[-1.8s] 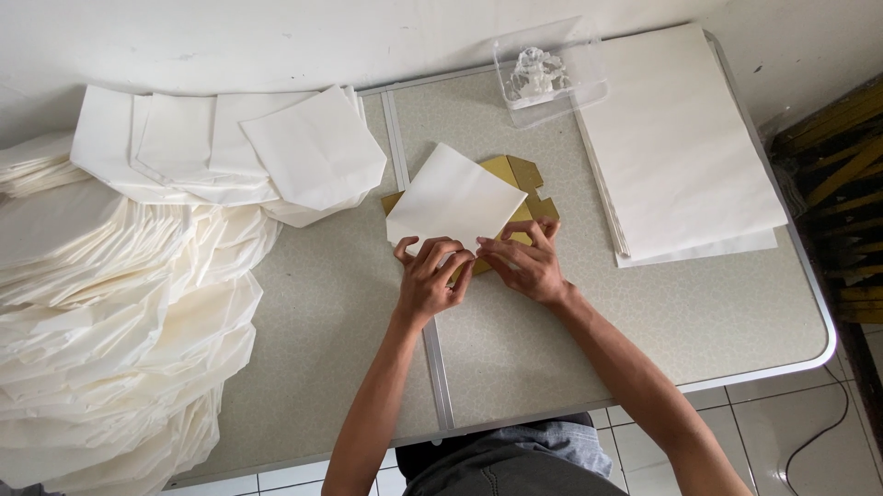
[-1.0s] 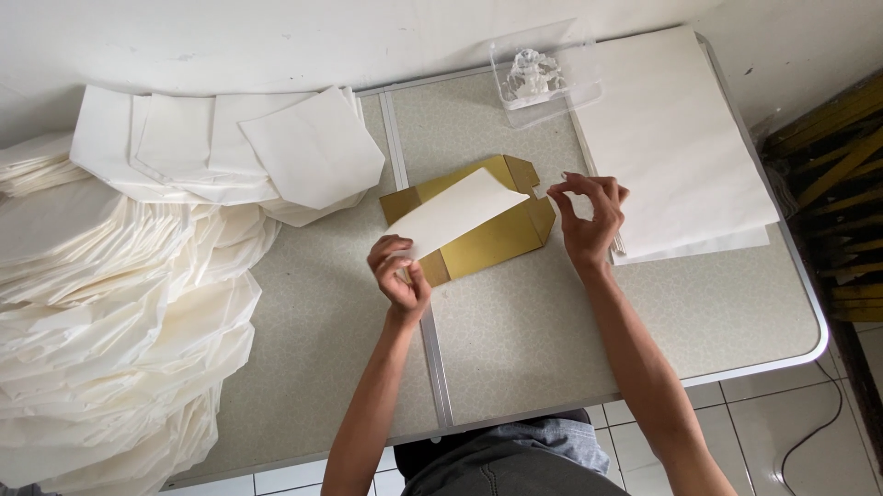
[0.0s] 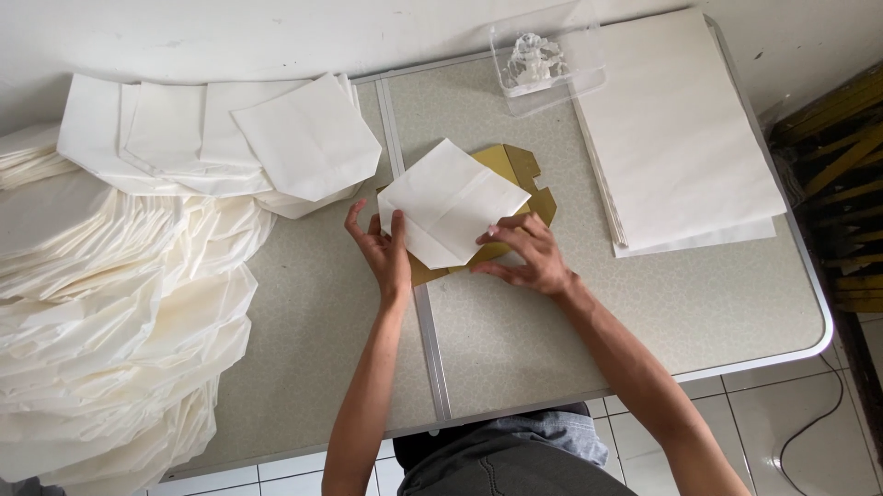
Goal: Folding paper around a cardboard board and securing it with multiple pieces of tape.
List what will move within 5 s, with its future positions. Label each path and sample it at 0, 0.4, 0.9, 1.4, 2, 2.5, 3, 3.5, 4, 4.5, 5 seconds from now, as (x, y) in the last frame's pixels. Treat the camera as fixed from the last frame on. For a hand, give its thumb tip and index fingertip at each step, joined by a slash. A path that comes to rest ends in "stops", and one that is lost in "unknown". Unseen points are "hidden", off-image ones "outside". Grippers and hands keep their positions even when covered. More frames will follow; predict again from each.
left hand: (400, 213)/(364, 202) (397, 217)/(378, 201) (481, 258)/(471, 240) (474, 245)/(470, 237) (478, 246)/(475, 237) (475, 246)/(474, 240) (474, 247)/(473, 243) (471, 244)/(473, 244) (440, 249)/(444, 249) (438, 251)/(436, 247) (462, 241)/(459, 239)
right hand: (475, 263)/(486, 229) (476, 255)/(471, 254) (485, 238)/(483, 235) (485, 241)/(483, 236) (487, 236)/(489, 230) (486, 237)/(485, 234) (486, 237)/(482, 234) (486, 236)/(484, 229) (500, 213)/(520, 184) (532, 185)/(550, 157) (484, 238)/(485, 224)

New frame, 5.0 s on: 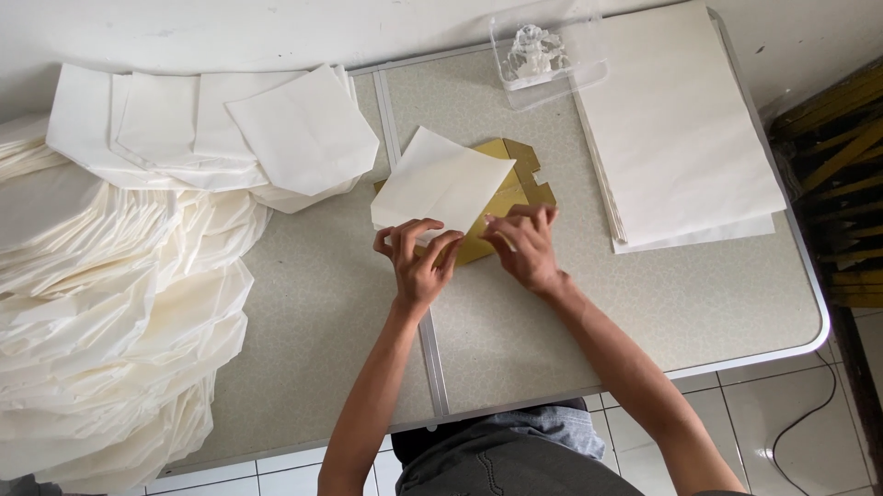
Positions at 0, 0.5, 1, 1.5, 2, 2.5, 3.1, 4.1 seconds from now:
folded white paper bag: (439, 186) (455, 190) (446, 196) (438, 206) (441, 204) (445, 187) (455, 180) (484, 186)
left hand: (461, 236)/(458, 234) (478, 248)/(474, 246) (470, 248)/(470, 248) (447, 251)/(452, 253) (435, 250)/(436, 251) (472, 241)/(469, 241) (470, 239)/(467, 238) (453, 231)/(458, 234)
right hand: (483, 233)/(484, 219) (484, 235)/(480, 227) (486, 233)/(496, 208) (499, 208)/(519, 175) (515, 192)/(535, 159) (486, 234)/(493, 211) (483, 235)/(476, 227) (485, 239)/(481, 234)

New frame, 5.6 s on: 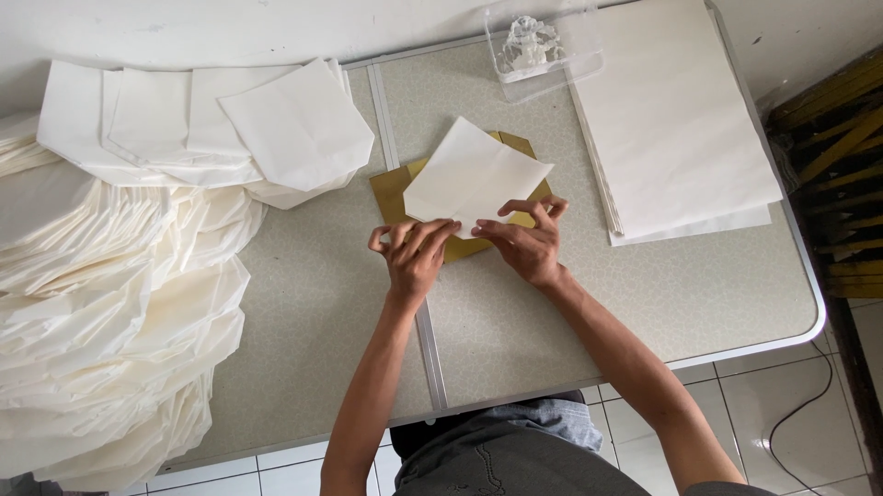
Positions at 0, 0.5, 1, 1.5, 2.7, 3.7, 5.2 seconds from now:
folded white paper bag: (475, 178) (468, 180) (470, 180) (465, 180) (476, 172) (456, 172) (490, 164)
left hand: (448, 223)/(456, 227) (451, 234)/(460, 235) (453, 230)/(455, 228) (449, 232)/(462, 232) (441, 219)/(450, 222) (453, 232)/(465, 231) (481, 236)/(471, 198)
right hand: (479, 225)/(478, 223) (475, 235)/(469, 234) (490, 222)/(493, 223) (478, 231)/(470, 234) (485, 219)/(482, 220) (483, 222)/(482, 223) (473, 224)/(477, 181)

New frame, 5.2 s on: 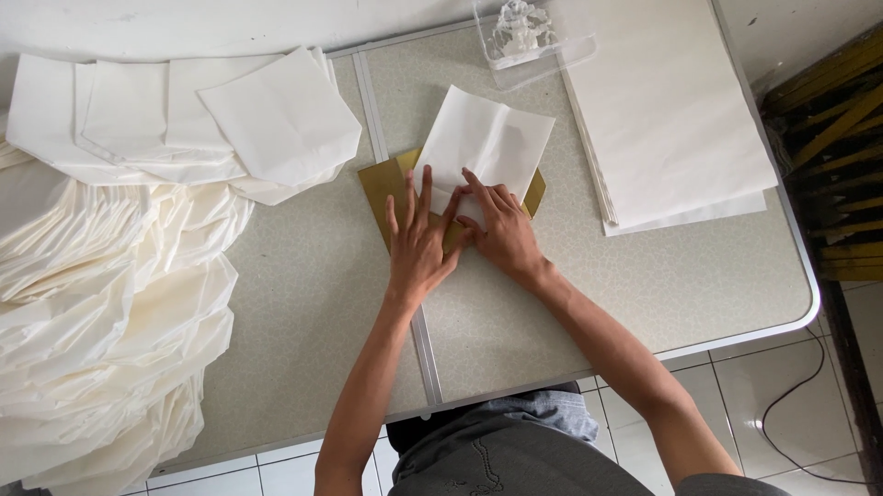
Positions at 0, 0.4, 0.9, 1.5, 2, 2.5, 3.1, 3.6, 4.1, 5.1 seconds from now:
folded white paper bag: (480, 156) (485, 156) (485, 155) (484, 157) (484, 155) (484, 156) (486, 157) (483, 161) (497, 197) (496, 202)
left hand: (472, 230)/(462, 191) (429, 206)/(435, 181) (456, 227)/(462, 200) (442, 206)/(415, 175) (432, 201)/(423, 174) (436, 206)/(412, 173) (431, 203)/(433, 180) (455, 212)/(404, 172) (441, 202)/(390, 173) (455, 223)/(412, 175)
right hand: (464, 217)/(466, 173) (461, 218)/(467, 168) (457, 218)/(466, 164) (455, 217)/(485, 154) (455, 217)/(486, 155) (455, 217)/(481, 158) (458, 218)/(495, 153) (451, 226)/(480, 159) (458, 240)/(448, 203) (442, 207)/(456, 141)

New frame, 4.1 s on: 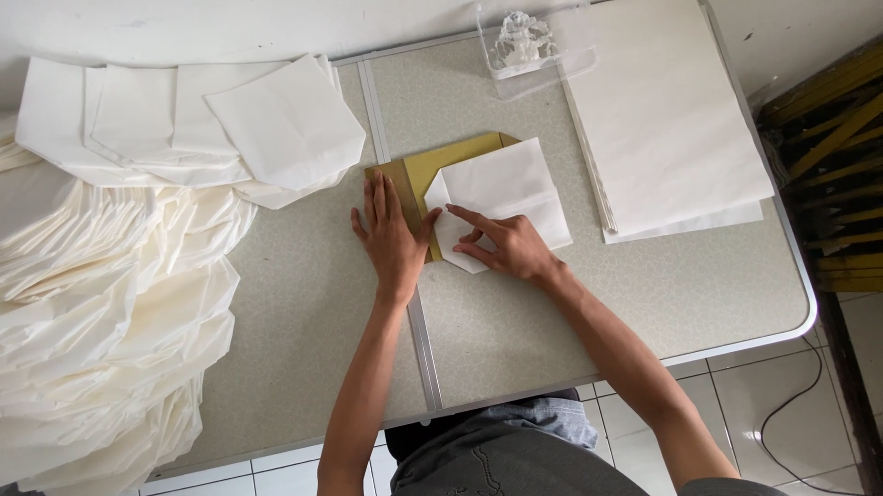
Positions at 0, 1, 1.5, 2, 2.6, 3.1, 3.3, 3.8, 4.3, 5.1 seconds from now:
left hand: (443, 208)/(393, 179) (457, 229)/(415, 182) (459, 229)/(424, 183) (458, 231)/(412, 172) (457, 232)/(432, 189) (458, 231)/(423, 185) stops
right hand: (461, 245)/(451, 209) (445, 213)/(459, 148) (437, 182)/(459, 127) (431, 199)/(462, 113) (442, 174)/(474, 102) (448, 172)/(474, 108) (428, 188)/(464, 108) (428, 187)/(458, 111) stops

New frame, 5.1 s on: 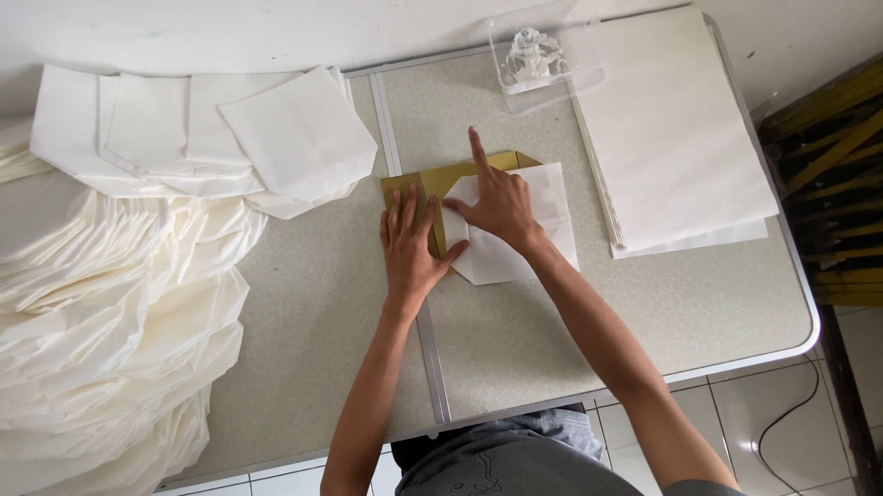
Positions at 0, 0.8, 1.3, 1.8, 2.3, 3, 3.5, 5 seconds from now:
left hand: (469, 244)/(436, 198) (466, 237)/(434, 197) (457, 232)/(436, 197) (462, 242)/(435, 197) (460, 239)/(449, 200) (455, 231)/(435, 196) stops
right hand: (441, 204)/(470, 130) (437, 235)/(459, 138) (450, 191)/(478, 132) (438, 229)/(465, 144) (456, 195)/(475, 138) (447, 211)/(471, 141) (451, 209)/(472, 140) (453, 243)/(444, 208)

